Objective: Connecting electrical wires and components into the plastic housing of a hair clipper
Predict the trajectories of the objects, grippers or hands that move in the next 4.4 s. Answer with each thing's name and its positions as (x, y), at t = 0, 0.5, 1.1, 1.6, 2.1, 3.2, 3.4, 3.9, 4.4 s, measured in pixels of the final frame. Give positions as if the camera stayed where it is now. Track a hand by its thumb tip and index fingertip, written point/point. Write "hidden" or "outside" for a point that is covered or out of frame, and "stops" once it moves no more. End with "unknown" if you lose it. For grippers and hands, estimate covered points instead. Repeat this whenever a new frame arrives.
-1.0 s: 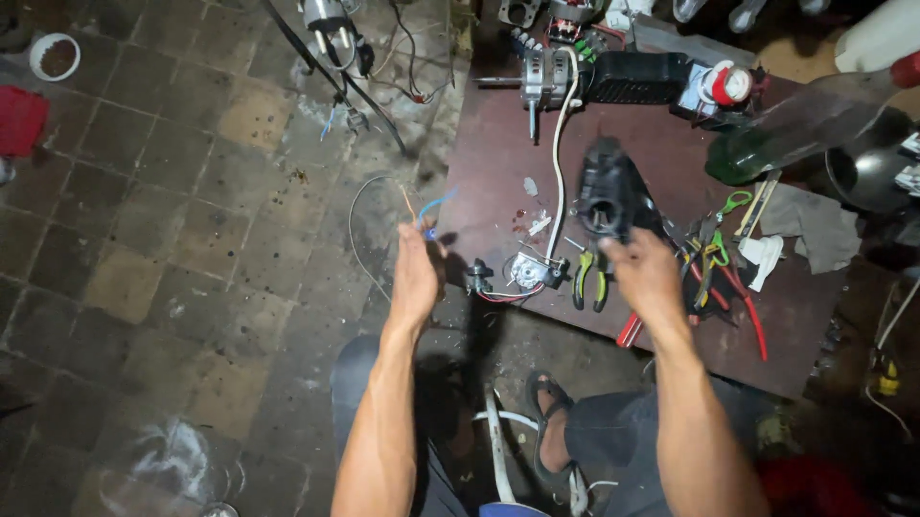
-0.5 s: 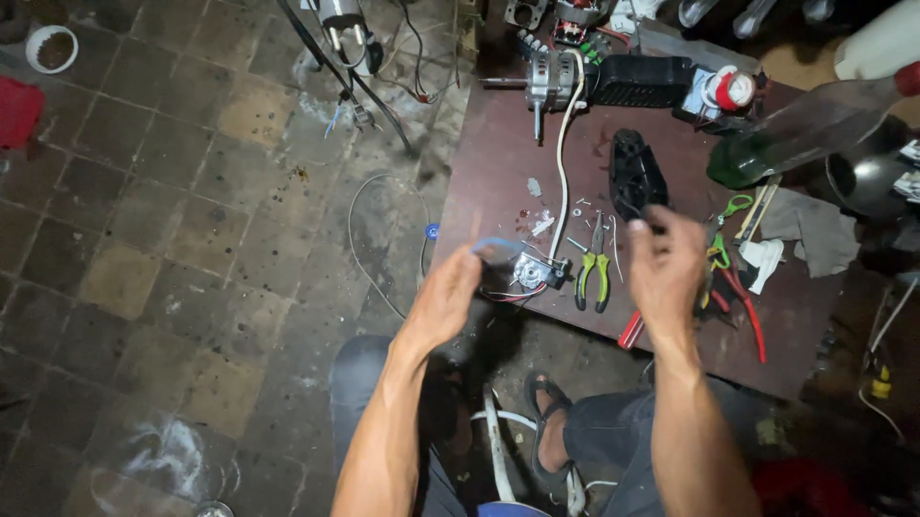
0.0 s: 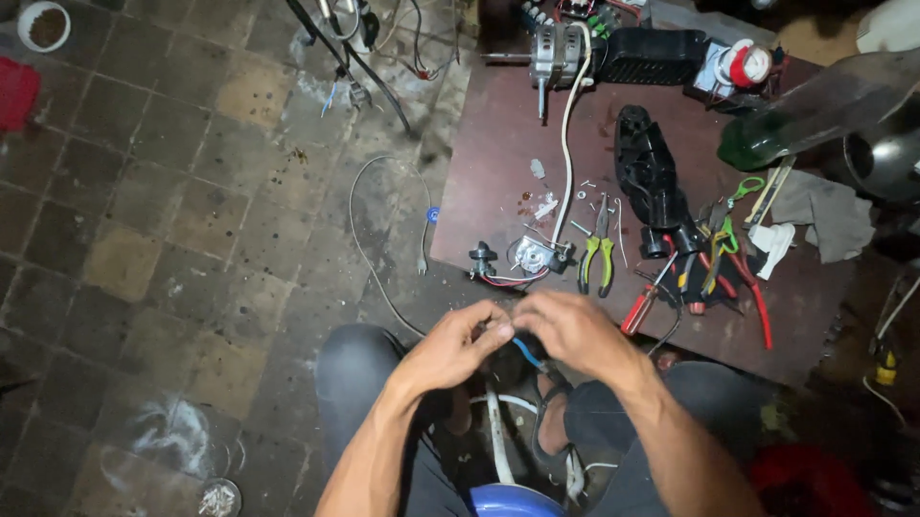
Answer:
cord with blue wire end: (523, 348) (467, 318) (490, 279) (515, 273) (527, 265) (505, 254) (508, 250) (499, 246) (500, 249)
small rotary switch with black knob: (483, 258) (483, 258) (512, 278) (526, 281) (531, 276) (535, 265) (537, 260) (531, 259) (526, 259)
left hand: (508, 330)/(512, 330) (447, 302)/(456, 304) (518, 312)/(508, 258) (540, 285)/(538, 264) (548, 273)/(546, 259) (540, 280)/(531, 243) (534, 272)/(532, 237) (525, 269)/(519, 238) (530, 272)/(518, 241)
right hand: (519, 317)/(515, 317) (501, 303)/(515, 298) (534, 276)/(525, 267) (549, 279)/(542, 273) (559, 273)/(557, 270) (564, 262)/(562, 257) (566, 259)/(563, 254) (564, 263)/(560, 258) (554, 273)/(546, 247)

